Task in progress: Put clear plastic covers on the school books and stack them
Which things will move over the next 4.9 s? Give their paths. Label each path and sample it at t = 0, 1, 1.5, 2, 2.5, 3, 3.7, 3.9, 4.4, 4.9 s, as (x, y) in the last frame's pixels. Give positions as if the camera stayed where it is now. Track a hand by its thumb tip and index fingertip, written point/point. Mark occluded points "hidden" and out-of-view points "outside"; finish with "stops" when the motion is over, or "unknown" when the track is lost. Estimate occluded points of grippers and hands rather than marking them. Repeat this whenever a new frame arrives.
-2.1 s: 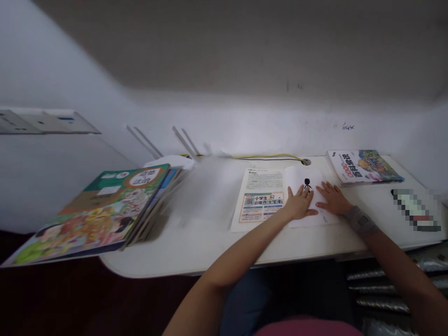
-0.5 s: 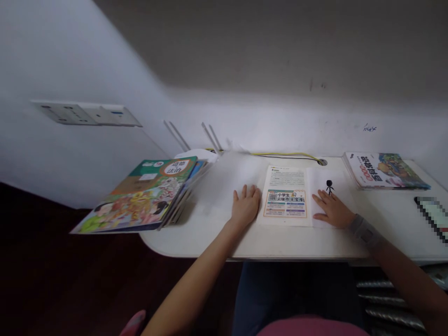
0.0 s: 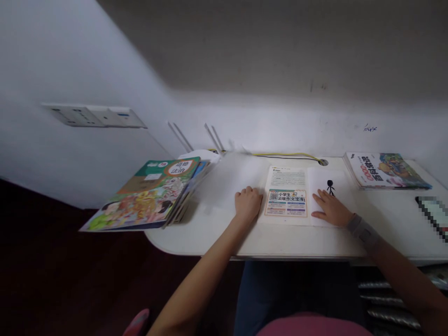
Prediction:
yellow and blue composition book: (309, 196) (311, 187) (306, 196) (309, 197) (321, 194) (320, 196) (313, 197) (311, 197) (314, 200) (315, 201)
left hand: (260, 195)/(257, 196) (285, 164)/(284, 171) (249, 197)/(247, 201) (261, 184)/(260, 179) (298, 190)/(297, 180) (285, 195)/(279, 186) (279, 195)/(278, 185) stops
right hand: (312, 214)/(312, 195) (325, 180)/(324, 158) (353, 206)/(346, 197) (342, 200)/(338, 190) (298, 198)/(296, 180) (292, 198)/(293, 188) (282, 188)/(277, 182) (288, 173)/(290, 160) (294, 177)/(295, 169) (292, 179)/(292, 171)

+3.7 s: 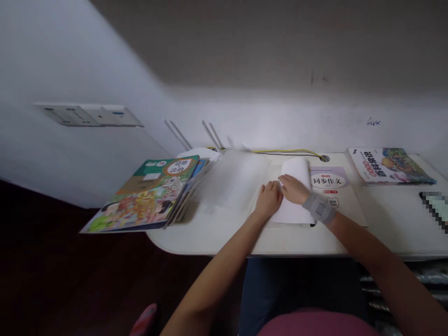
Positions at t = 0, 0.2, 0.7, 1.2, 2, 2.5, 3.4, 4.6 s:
yellow and blue composition book: (315, 194) (313, 194) (315, 197) (316, 198) (312, 198) (312, 198) (312, 199) (333, 202)
clear plastic book cover: (311, 196) (310, 196) (312, 198) (314, 199) (310, 199) (310, 199) (311, 199) (333, 202)
left hand: (280, 192)/(280, 182) (282, 193)/(280, 183) (282, 192)/(278, 182) (282, 193)/(279, 182) (282, 191)/(279, 181) (301, 216)/(292, 200) (263, 208)/(252, 203) (338, 202)/(329, 183)
right hand: (284, 185)/(278, 179) (289, 170)/(291, 157) (295, 174)/(296, 165) (294, 176)/(293, 167) (297, 191)/(299, 173) (296, 195)/(297, 178) (291, 207)/(295, 189) unknown

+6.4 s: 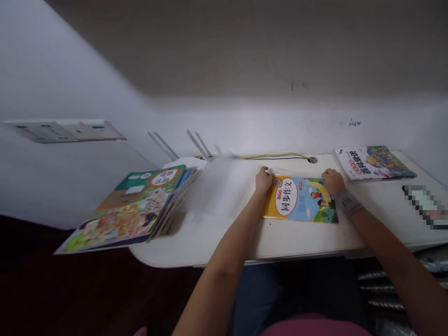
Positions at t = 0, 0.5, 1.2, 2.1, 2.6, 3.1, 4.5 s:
yellow and blue composition book: (302, 198) (298, 194) (299, 196) (288, 186) (368, 153) (368, 157) (369, 162)
clear plastic book cover: (302, 196) (298, 193) (299, 196) (288, 186) (368, 153) (368, 157) (369, 162)
left hand: (272, 175)/(269, 170) (274, 173)/(270, 174) (281, 175)/(278, 176) (253, 182)/(252, 186) (338, 151)/(337, 153) (350, 151)/(349, 150) (287, 195)/(287, 177)
right hand: (324, 178)/(322, 179) (316, 175)/(313, 175) (314, 189)/(314, 182) (329, 180)/(324, 174) (321, 189)/(317, 185) (321, 189)/(317, 184) (283, 213)/(298, 189)

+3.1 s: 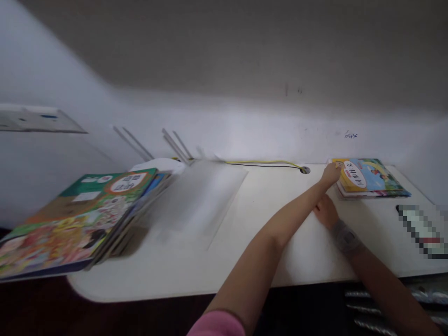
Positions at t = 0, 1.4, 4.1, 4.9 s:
green illustrated textbook: (76, 219) (76, 219) (276, 203) (274, 197)
clear plastic book cover: hidden (263, 219) (266, 230) (271, 219)
left hand: (347, 165)/(346, 163) (274, 218)/(276, 196) (226, 228)/(225, 224) (246, 238)/(245, 226)
right hand: (314, 203)/(310, 198) (269, 235)/(288, 208) (267, 283)/(273, 245) unknown

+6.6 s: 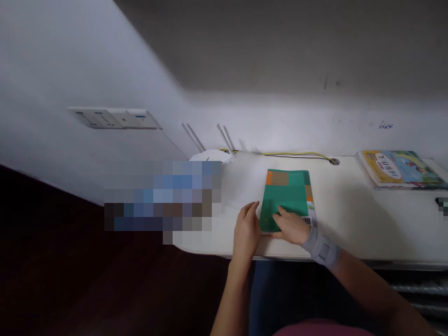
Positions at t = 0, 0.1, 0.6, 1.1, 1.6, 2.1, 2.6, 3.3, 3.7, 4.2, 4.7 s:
green illustrated textbook: (288, 201) (287, 200) (298, 200) (301, 200) (304, 201) (306, 201) (307, 202) (308, 201) (308, 200) (312, 201) (315, 202)
clear plastic book cover: (301, 204) (302, 204) (305, 204) (307, 205) (307, 206) (309, 205) (309, 206) (310, 204) (311, 203) (312, 204) (314, 205)
left hand: (252, 214)/(258, 202) (255, 213)/(259, 200) (344, 231)/(338, 207) (345, 234)/(339, 215) (353, 233)/(348, 215) (361, 235)/(353, 216) (366, 243)/(354, 220) (338, 220)/(333, 202) (279, 203)/(268, 189) (278, 205)/(268, 191) (278, 205)/(271, 196)
right hand: (272, 238)/(274, 221) (274, 233)/(275, 223) (339, 227)/(336, 215) (348, 235)/(347, 217) (353, 230)/(350, 217) (358, 227)/(353, 213) (357, 227)/(351, 215) (356, 221)/(350, 212) (334, 218)/(332, 204) (339, 217)/(338, 205) (342, 215)/(341, 205)

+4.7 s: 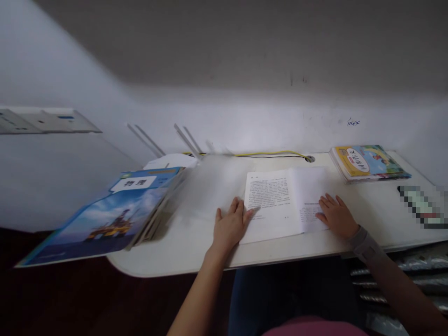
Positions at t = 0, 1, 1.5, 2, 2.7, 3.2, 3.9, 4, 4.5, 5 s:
green illustrated textbook: (290, 203) (296, 204) (297, 204) (296, 202) (294, 201) (325, 196) (323, 200) (322, 200) (320, 198) (310, 199)
left hand: (251, 211)/(244, 202) (249, 211)/(243, 203) (248, 211)/(244, 203) (260, 215)/(261, 203) (267, 202)/(269, 199) (318, 204)/(317, 196) (308, 231)/(301, 212) (308, 231)/(301, 212) (285, 219)/(286, 207) (266, 218)/(263, 204)
right hand: (318, 213)/(317, 203) (317, 216)/(317, 203) (315, 213)/(318, 202) (299, 224)/(296, 215) (299, 224)/(294, 216) (350, 194)/(336, 191) (347, 205)/(343, 203) (347, 205)/(343, 203) (301, 213)/(293, 200) (275, 221)/(272, 210)

